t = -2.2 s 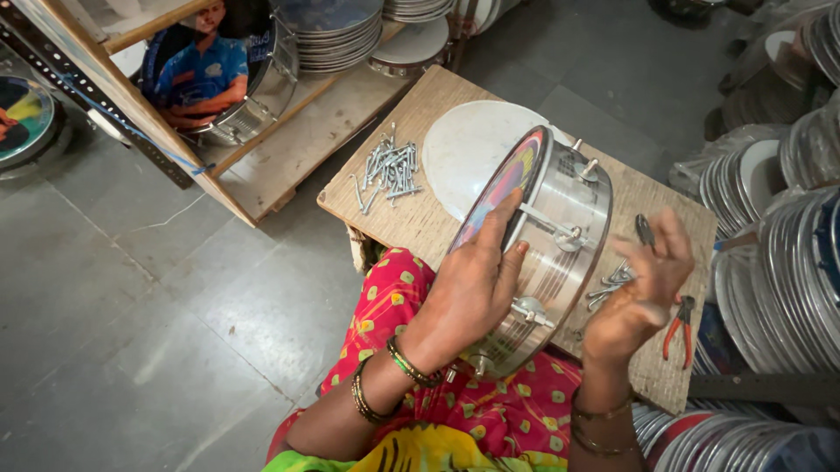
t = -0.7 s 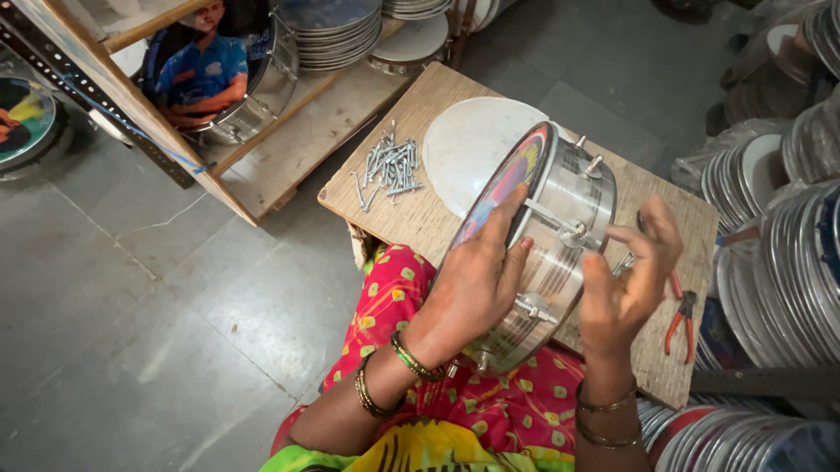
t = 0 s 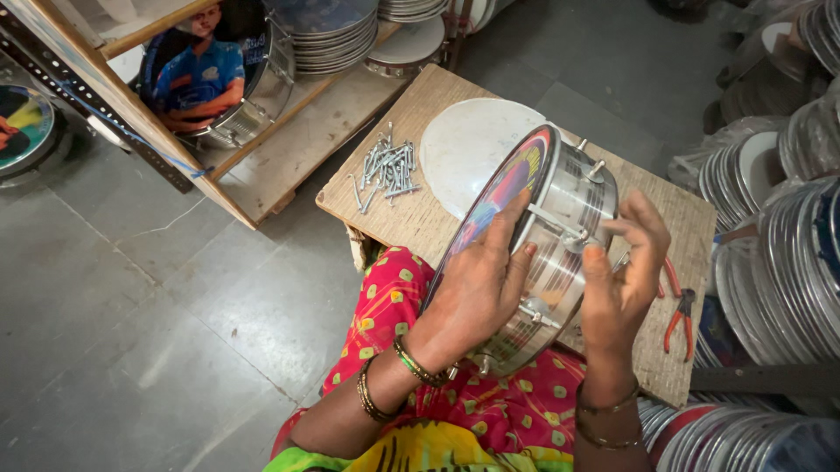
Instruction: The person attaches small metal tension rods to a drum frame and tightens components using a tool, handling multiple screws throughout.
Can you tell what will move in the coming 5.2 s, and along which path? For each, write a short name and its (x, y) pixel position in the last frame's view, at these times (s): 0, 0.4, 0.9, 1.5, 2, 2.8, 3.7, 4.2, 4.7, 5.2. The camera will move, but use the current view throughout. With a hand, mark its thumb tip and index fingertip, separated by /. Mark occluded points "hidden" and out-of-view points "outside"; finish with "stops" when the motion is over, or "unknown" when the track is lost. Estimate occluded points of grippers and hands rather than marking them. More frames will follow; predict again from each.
steel drum with colorful printed head: (532, 249) (532, 250) (529, 250) (527, 249) (528, 266) (499, 271) (533, 258) (570, 258) (542, 270) (540, 269)
hooked metal tension rod: (556, 224) (556, 225) (554, 223) (549, 218) (552, 248) (492, 306) (478, 365) (514, 348) (511, 357) (509, 362)
left hand: (530, 249)/(517, 186) (529, 252)/(517, 190) (527, 250)/(513, 188) (523, 248)/(507, 187) (523, 203)/(503, 142) (485, 251)/(470, 193) (502, 255)/(500, 214) (542, 264)/(546, 221) (540, 271)/(541, 232) (544, 274)/(546, 228)
right hand: (589, 245)/(598, 235) (584, 248)/(595, 237) (583, 246)/(597, 235) (582, 234)/(586, 226) (596, 262)/(594, 243) (506, 349)/(487, 351) (567, 290)/(546, 286) (818, 235)/(789, 159) (477, 179)/(495, 109) (488, 182)/(514, 110)

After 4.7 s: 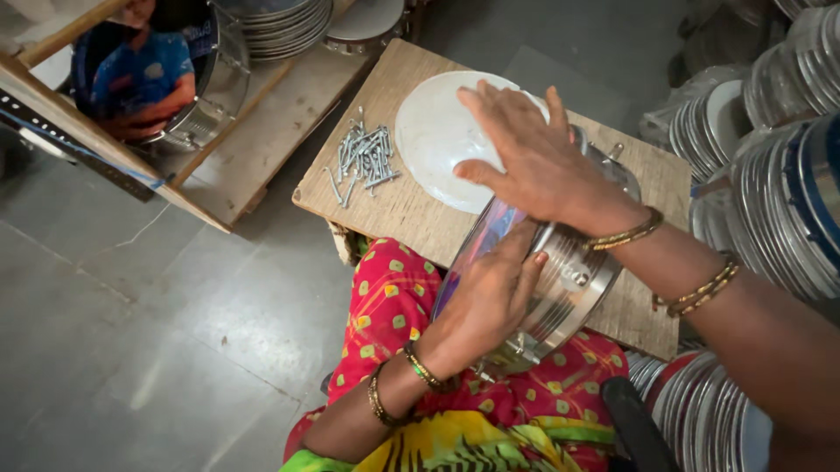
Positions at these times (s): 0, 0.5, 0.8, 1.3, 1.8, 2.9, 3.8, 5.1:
steel drum with colorful printed head: (538, 256) (537, 256) (550, 257) (558, 237) (579, 228) (526, 243) (519, 247) (516, 250)
hooked metal tension rod: (518, 349) (517, 353) (521, 342) (524, 318) (538, 305) (505, 316) stops
hooked metal tension rod: hidden hidden hidden hidden hidden (612, 232) (565, 245) (544, 226)
left hand: (538, 258)/(533, 218) (543, 262)/(539, 214) (536, 247)/(528, 199) (526, 221)/(534, 168) (537, 208)/(538, 160) (510, 215)/(508, 164) (510, 223)/(508, 172) (510, 227)/(512, 185)
right hand: (460, 170)/(469, 94) (472, 171)/(488, 92) (509, 101)/(513, 49) (660, 224)/(659, 219) (584, 271)/(585, 270) (645, 227)/(648, 221) (592, 233)/(570, 216) (574, 240)/(587, 233)

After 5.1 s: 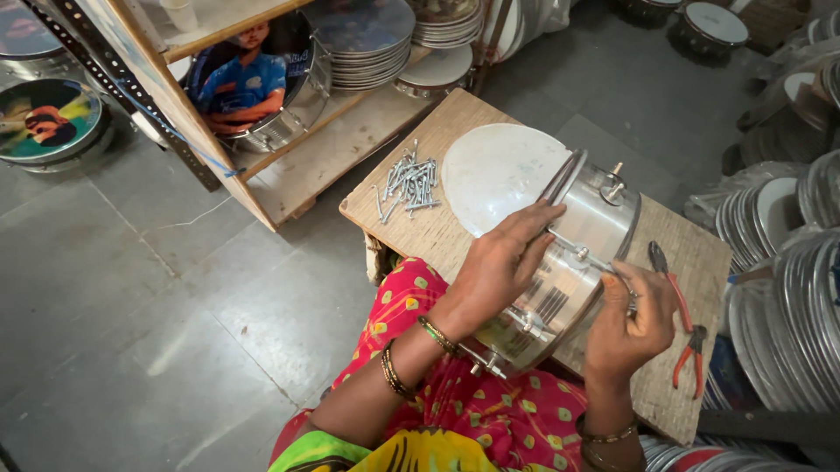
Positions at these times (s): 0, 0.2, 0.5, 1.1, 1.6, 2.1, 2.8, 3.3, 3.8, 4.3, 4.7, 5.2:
steel drum with colorful printed head: (551, 262) (555, 264) (555, 261) (558, 257) (558, 259) (560, 260) (563, 265) (563, 260) (572, 263) (573, 258) stops
hooked metal tension rod: (528, 324) (529, 323) (531, 323) (530, 326) (532, 328) (531, 330) (534, 335) (531, 338) (536, 343) stops
hooked metal tension rod: (580, 253) (581, 252) (585, 257) (579, 256) (579, 257) (578, 258) (574, 258) (571, 256) (575, 264) (574, 268) (581, 273) (571, 264)
left hand: (550, 241)/(560, 204) (556, 244)/(559, 216) (557, 251)/(557, 231) (558, 253)/(558, 227) (560, 252)/(553, 229) (558, 256)/(554, 226) (559, 255)/(546, 203) (557, 258)/(541, 207) (560, 277)/(535, 207) (555, 278)/(537, 215) (557, 280)/(542, 216) (555, 271)/(537, 210)
right hand: (606, 271)/(619, 266) (606, 273)/(616, 268) (607, 274)/(614, 263) (605, 276)/(614, 266) (609, 286)/(620, 271) (605, 287)/(615, 277) (591, 285)/(604, 276) (592, 284)/(608, 275) (598, 291)/(612, 281) (602, 291)/(621, 284) (618, 295)/(660, 267) (603, 277)/(603, 284)

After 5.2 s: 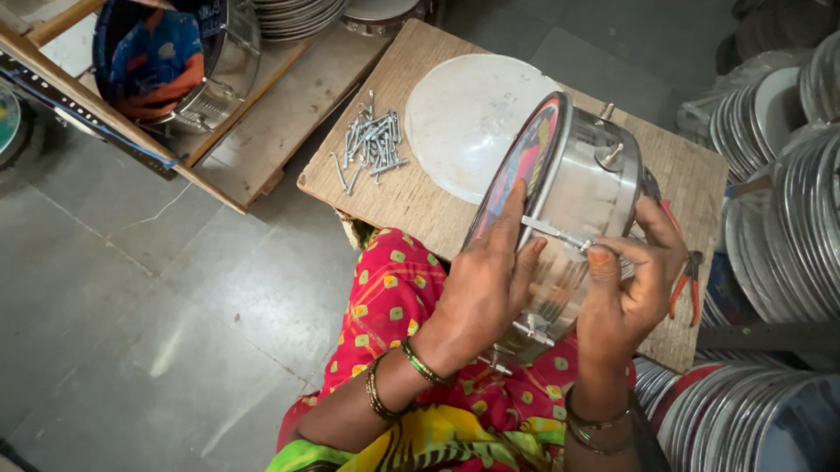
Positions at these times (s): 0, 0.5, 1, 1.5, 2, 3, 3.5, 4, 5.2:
steel drum with colorful printed head: (554, 226) (557, 231) (556, 235) (558, 239) (558, 240) (552, 235) (552, 240) (547, 258) (479, 275)
hooked metal tension rod: (532, 333) (534, 342) (535, 347) (537, 353) (535, 351) (533, 351) (535, 352) (514, 343) (415, 401)
hooked metal tension rod: (556, 233) (559, 246) (564, 255) (570, 262) (564, 260) (564, 257) (568, 257) (573, 264) (419, 360)
left hand: (538, 247)/(509, 179) (539, 259)/(515, 190) (542, 268)/(517, 198) (548, 273)/(527, 204) (544, 267)/(520, 199) (543, 267)/(523, 202) (546, 268)/(528, 204) (576, 201)/(542, 138) (433, 291)/(425, 225)
right hand: (594, 246)/(594, 250) (593, 261)/(599, 256) (594, 277)/(609, 260) (593, 282)/(613, 272) (586, 277)/(604, 267) (595, 274)/(600, 267) (587, 267)/(599, 263) (586, 270)/(594, 263) (538, 332)/(518, 323)

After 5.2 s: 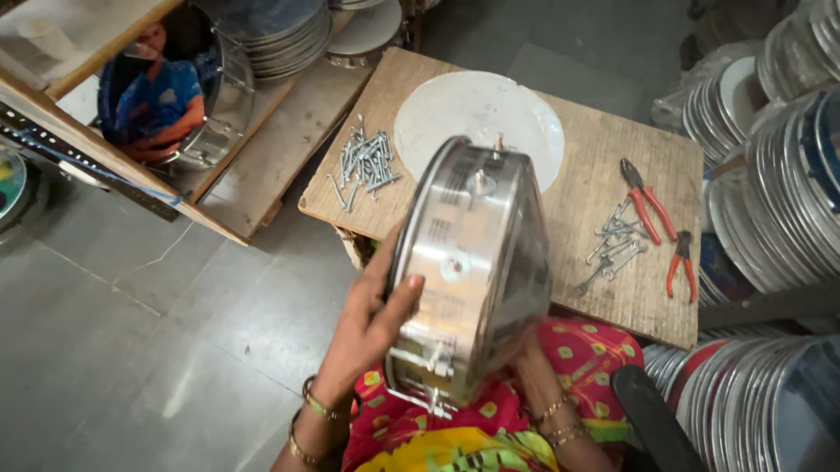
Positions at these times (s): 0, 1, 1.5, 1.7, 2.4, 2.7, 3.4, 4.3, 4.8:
steel drum with colorful printed head: (470, 273) (499, 236) (522, 265) (524, 261) (522, 232) (514, 245) (520, 242) (507, 256) (504, 249)
hooked metal tension rod: (420, 361) (439, 360) (439, 361) (433, 362) (433, 334) hidden hidden (416, 352) (423, 343)
left hand: (419, 278)/(407, 221) (437, 269)/(434, 218) (479, 267)/(483, 218) (509, 243)/(505, 202) (503, 196)/(503, 175) (519, 201)/(511, 183) (514, 200)/(507, 180) (488, 140)/(405, 75) (504, 196)/(441, 132)
right hand: (537, 329)/(517, 322) (576, 218)/(562, 209) (550, 182)/(526, 160) (551, 185)/(531, 170) (609, 41)/(568, 17) (461, 126)/(455, 80) (463, 143)/(450, 110) (453, 138)/(441, 84) (458, 126)/(454, 74)

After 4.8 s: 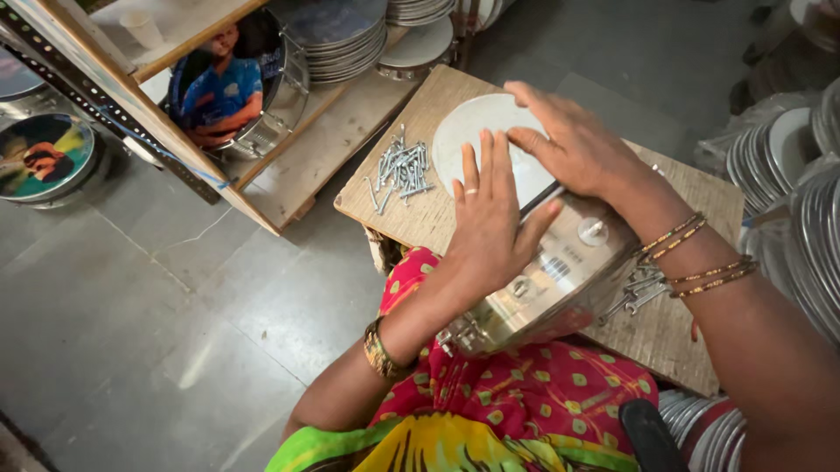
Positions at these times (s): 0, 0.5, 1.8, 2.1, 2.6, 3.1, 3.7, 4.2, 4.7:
steel drum with colorful printed head: (545, 260) (576, 228) (602, 230) (608, 228) (595, 224) (561, 230) (548, 234) stops
hooked metal tension rod: hidden hidden (565, 346) (565, 345) (554, 345) (512, 352) (507, 358) (510, 356) (528, 356)
hooked metal tension rod: (453, 341) (498, 321) (569, 320) (569, 317) (560, 311) (534, 315) (541, 324) (547, 320) (570, 317)
hooked metal tension rod: hidden hidden hidden hidden (677, 276) (668, 264) (615, 246) (599, 245) (653, 237)
left hand: (552, 207)/(497, 139) (563, 208)/(556, 164) (576, 194)/(568, 149) (584, 192)/(575, 148) (575, 183)/(563, 140) (552, 196)/(530, 153) (567, 209)/(540, 168) (573, 204)/(544, 163) (574, 257)/(535, 192)
right hand: (514, 135)/(516, 86) (752, 96)/(759, 62) (661, 303)/(658, 283) (648, 300)/(649, 293) (678, 279)/(683, 276) (699, 241)/(697, 230) (632, 259)/(637, 240) (601, 253)/(611, 238) (664, 242)/(664, 226)

